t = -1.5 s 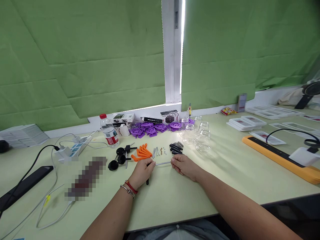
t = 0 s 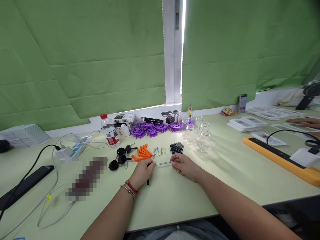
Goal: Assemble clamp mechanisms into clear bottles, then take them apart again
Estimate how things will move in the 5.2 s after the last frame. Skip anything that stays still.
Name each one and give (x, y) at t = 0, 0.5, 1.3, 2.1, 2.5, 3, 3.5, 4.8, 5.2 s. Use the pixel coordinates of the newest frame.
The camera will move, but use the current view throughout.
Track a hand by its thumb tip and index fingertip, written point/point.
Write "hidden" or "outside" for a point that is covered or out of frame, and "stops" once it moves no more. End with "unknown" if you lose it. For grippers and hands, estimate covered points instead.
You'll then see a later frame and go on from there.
metal rod with black cap: (158, 164) (157, 164) (158, 164) (157, 164) (157, 165) (156, 165) (157, 165) (149, 169) (118, 178)
left hand: (156, 163)/(154, 170) (156, 163)/(154, 170) (156, 163)/(154, 170) (156, 163)/(154, 170) (156, 163)/(154, 170) (156, 163)/(154, 170) (156, 163)/(154, 170) (149, 169)/(144, 174) (119, 178)/(117, 185)
right hand: (171, 163)/(172, 162) (171, 161)/(174, 166) (171, 163)/(173, 163) (171, 161)/(173, 165) (171, 164)/(172, 165) (170, 164)/(173, 165) (171, 164)/(173, 166) (171, 167)/(173, 168) (171, 168)/(173, 169)

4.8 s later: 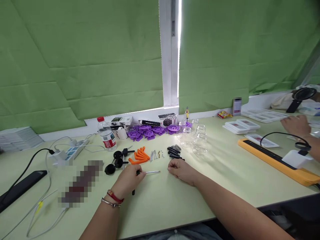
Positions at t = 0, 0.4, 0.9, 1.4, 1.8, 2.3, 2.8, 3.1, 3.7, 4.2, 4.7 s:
metal rod with black cap: (146, 173) (115, 182) (111, 178) stops
metal rod with black cap: (110, 169) (110, 169) (111, 168) (112, 165) (134, 153) (143, 156) (148, 161) (154, 167) stops
left hand: (146, 173)/(141, 178) (116, 183)/(113, 190) (112, 171)/(111, 167) (112, 168)/(111, 163) (137, 159)/(136, 151) (140, 163)/(144, 155) (148, 162)/(148, 161) (153, 167)/(154, 168) stops
right hand: (168, 170)/(170, 171) (168, 171)/(170, 173) (168, 171)/(170, 173) (168, 171)/(170, 173) (167, 169)/(167, 169) (160, 158)/(159, 160) (164, 157)/(163, 159) (169, 166)/(171, 164) stops

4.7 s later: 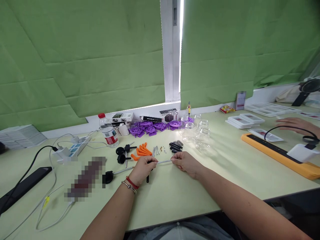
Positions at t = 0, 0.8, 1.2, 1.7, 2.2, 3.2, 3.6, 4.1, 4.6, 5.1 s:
left hand: (157, 163)/(159, 164) (157, 164)/(159, 164) (157, 164)/(159, 165) (157, 163)/(159, 164) (157, 163)/(159, 164) (156, 163)/(157, 161) (158, 158)/(154, 160) (152, 153)/(154, 159) stops

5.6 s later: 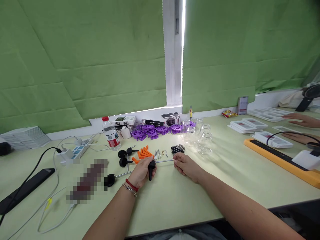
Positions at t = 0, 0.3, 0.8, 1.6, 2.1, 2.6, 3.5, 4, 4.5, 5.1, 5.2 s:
metal rod with black cap: (158, 163) (158, 163) (158, 163) (159, 164) (159, 163) (146, 179) (124, 178) (117, 182) stops
metal rod with black cap: (123, 162) (123, 162) (123, 162) (123, 162) (123, 162) (123, 162) (123, 162) (125, 163) (124, 165) (157, 160) (158, 161)
left hand: (153, 157)/(155, 163) (154, 156)/(155, 163) (154, 156)/(155, 163) (154, 157)/(155, 164) (154, 157)/(156, 164) (146, 180)/(143, 183) (125, 180)/(122, 182) (124, 169)/(125, 160) (122, 170)/(125, 164) (149, 168)/(157, 161) (151, 169)/(158, 162)
right hand: (174, 160)/(175, 161) (173, 160)/(176, 163) (173, 158)/(176, 166) (174, 159)/(176, 166) (174, 159)/(176, 168) (171, 165)/(173, 171) (171, 167)/(174, 172) (171, 168)/(174, 174) (171, 168)/(174, 174) (172, 167)/(173, 169) (173, 165)/(173, 166)

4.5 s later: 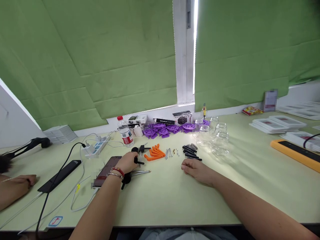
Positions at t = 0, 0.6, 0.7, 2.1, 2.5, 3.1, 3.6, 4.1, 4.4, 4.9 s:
metal rod with black cap: (137, 160) (168, 157) (169, 158) (168, 165) (170, 164) stops
left hand: (135, 165)/(138, 159) (160, 165)/(168, 158) (162, 166)/(169, 159) (168, 170)/(170, 163) (170, 167)/(172, 165) stops
right hand: (182, 167)/(185, 172) (183, 165)/(184, 168) (184, 164)/(184, 164) (185, 158)/(184, 157) (187, 163)/(188, 162) (188, 162)/(188, 163) (187, 162)/(188, 165) (186, 162)/(189, 166) (186, 161)/(191, 167) (187, 159)/(190, 164)

